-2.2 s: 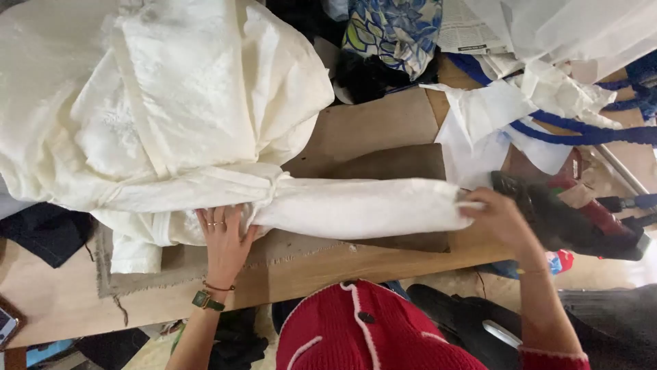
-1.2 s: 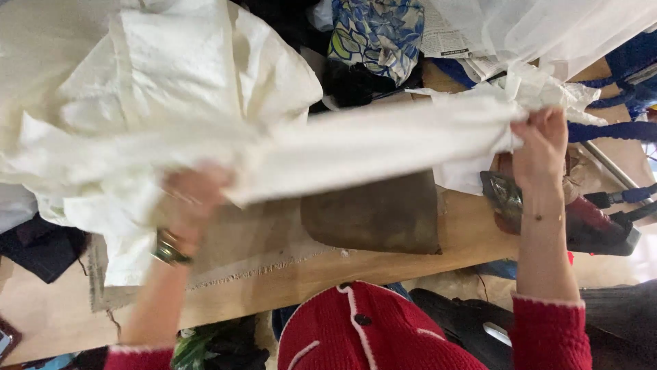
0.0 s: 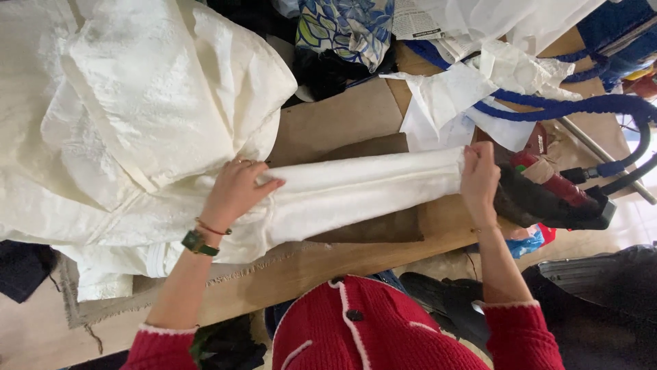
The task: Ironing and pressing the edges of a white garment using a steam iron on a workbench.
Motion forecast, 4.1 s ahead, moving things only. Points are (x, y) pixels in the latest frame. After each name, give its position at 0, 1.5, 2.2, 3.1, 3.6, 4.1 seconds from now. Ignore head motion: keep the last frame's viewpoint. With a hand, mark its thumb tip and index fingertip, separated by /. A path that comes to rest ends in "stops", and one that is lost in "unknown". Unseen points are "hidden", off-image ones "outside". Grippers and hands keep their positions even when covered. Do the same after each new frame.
white garment: (154, 144) (152, 161) (179, 147) (168, 157) (154, 163) (125, 170)
steam iron with blue hose: (549, 195) (549, 195) (549, 195) (489, 195) (407, 196) (318, 205)
left hand: (282, 184)/(269, 177) (324, 212)/(304, 195) (385, 220)/(376, 192) (385, 220)/(376, 191) (291, 209)/(280, 186) (255, 207)/(244, 186)
right hand: (469, 151)/(470, 149) (377, 199)/(376, 190) (431, 200)/(428, 193) (488, 188)/(494, 170) (395, 203)/(409, 183) (300, 204)/(317, 182)

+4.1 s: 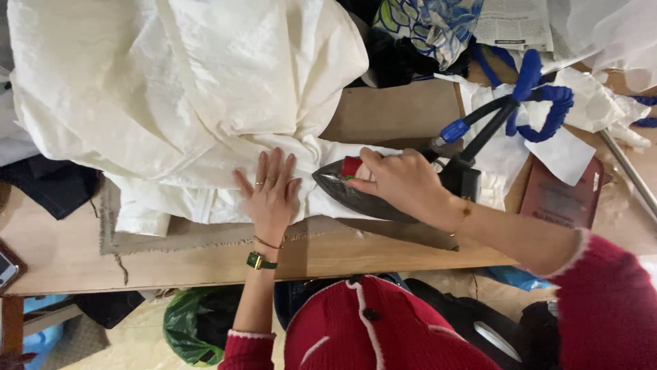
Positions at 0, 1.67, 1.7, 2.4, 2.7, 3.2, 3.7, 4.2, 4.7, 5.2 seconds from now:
white garment: (190, 113) (218, 99) (222, 99) (245, 104) (246, 111) (220, 115) (210, 107) (224, 99) (252, 105) (228, 110)
steam iron with blue hose: (385, 187) (372, 182) (375, 182) (490, 214) (522, 264) (504, 230) (457, 215) (457, 230) (504, 247) (481, 207)
left hand: (301, 177)/(295, 154) (262, 189)/(257, 159) (252, 192)/(249, 161) (363, 151)/(360, 143) (353, 177)/(337, 173) (307, 187)/(276, 176) (291, 177)/(275, 163) (289, 178)/(273, 161) (332, 185)/(332, 164) (316, 177)/(315, 159)
right hand: (352, 183)/(374, 166) (323, 181)/(347, 157) (317, 180)/(342, 157) (486, 218)/(507, 203) (513, 267)/(528, 245) (485, 230)/(509, 213) (422, 232)/(447, 213) (432, 245)/(458, 233) (490, 238)/(512, 238) (450, 194)/(477, 187)

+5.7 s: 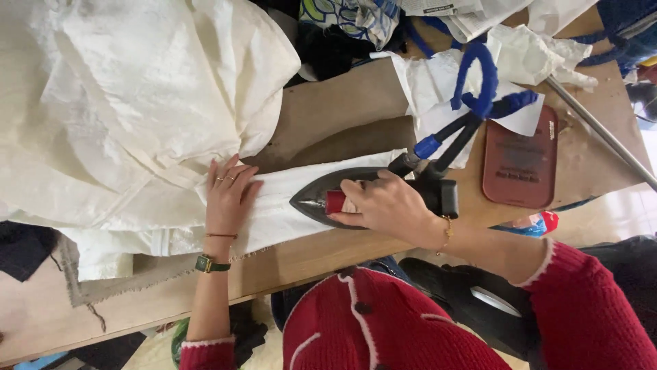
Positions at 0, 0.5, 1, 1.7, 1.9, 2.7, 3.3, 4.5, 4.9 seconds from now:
white garment: (149, 134) (172, 128) (191, 130) (165, 141) (138, 146) (166, 137) (174, 137) (151, 129) (156, 126)
steam iron with blue hose: (364, 199) (455, 208) (543, 196) (561, 196) (561, 196) (561, 196) (547, 192) (424, 205) (427, 203)
left hand: (263, 182)/(259, 169) (318, 170)/(315, 152) (405, 184)/(398, 163) (348, 184)/(340, 177) (297, 191)/(294, 184) (372, 196)/(373, 189) (368, 209)/(369, 195) (280, 140)/(283, 136) (285, 153)/(286, 128)
right hand: (335, 220)/(356, 198) (440, 223)/(459, 201) (522, 190)/(545, 178) (398, 182)/(395, 178) (364, 155)/(348, 151) (425, 149)/(404, 144) (523, 187)/(523, 158) (394, 189)/(421, 180) (405, 197)/(428, 185)

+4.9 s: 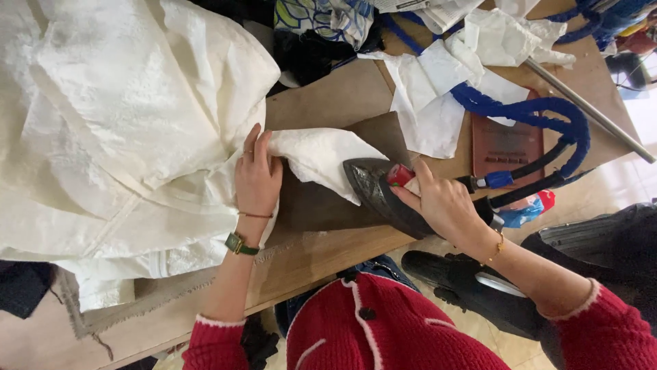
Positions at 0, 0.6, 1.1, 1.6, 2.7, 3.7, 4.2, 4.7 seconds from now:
white garment: (139, 149) (157, 154) (163, 161) (157, 159) (107, 173) (144, 161) (160, 152) (161, 157)
steam iron with blue hose: (416, 197) (438, 203) (519, 180) (536, 171) (536, 171) (536, 171) (536, 171) (537, 164)
left hand: (272, 162)/(270, 137) (327, 181)/(338, 176) (360, 196)/(364, 185) (354, 184)/(356, 174) (346, 171)/(337, 162) (342, 154)/(332, 155) (366, 193)/(370, 166) (369, 203)/(368, 172)
right hand: (394, 193)/(416, 179) (420, 205)/(435, 184) (503, 163)/(521, 160) (496, 146)/(513, 107) (376, 211)/(395, 196) (391, 134)/(385, 126) (414, 163)/(386, 155) (524, 154)/(519, 127)

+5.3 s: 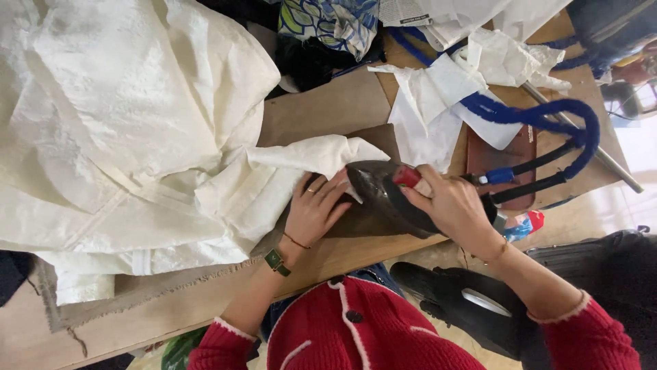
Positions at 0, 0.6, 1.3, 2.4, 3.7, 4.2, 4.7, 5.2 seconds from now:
white garment: (144, 149) (141, 150) (150, 149) (113, 163) (224, 65) (150, 92) (210, 124) (215, 131)
steam iron with blue hose: (418, 197) (429, 203) (501, 200) (433, 212) stops
left hand: (347, 201)/(343, 185) (334, 185)/(336, 175) (339, 190)/(340, 175) (224, 253)/(192, 243) (37, 317)/(4, 310) (75, 203)/(65, 183) (336, 247)/(346, 217) (75, 155)/(49, 177)
right hand: (401, 192)/(414, 178) (420, 195)/(436, 185) (490, 176)/(504, 167) unknown

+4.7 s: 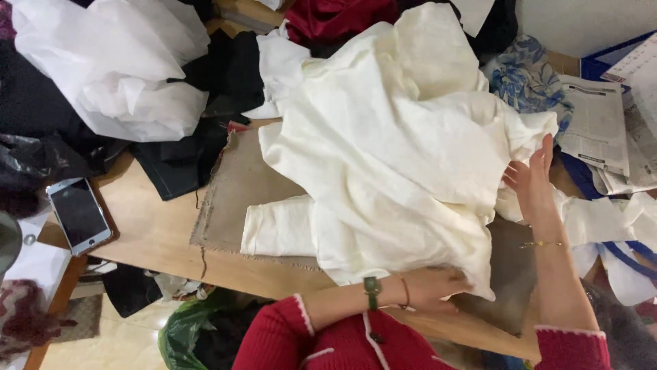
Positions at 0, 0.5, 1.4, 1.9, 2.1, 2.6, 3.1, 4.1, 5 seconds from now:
white garment: (395, 154) (399, 162) (406, 106) (342, 50) (327, 74) (333, 94) (343, 106) (353, 90) (476, 83)
dark brown pressing pad: (503, 283) (503, 283) (503, 283) (503, 283) (503, 283) (460, 260) (422, 262) stops
left hand: (456, 310)/(473, 289) (278, 123)/(245, 128) (394, 283)/(395, 266) (413, 202)/(405, 180) (396, 214)/(386, 187) (416, 211)/(399, 178) (451, 225)/(439, 196) (291, 126)/(296, 124) (282, 122)/(300, 116)
right hand: (534, 154)/(550, 138) (458, 229)/(501, 167) outside unknown

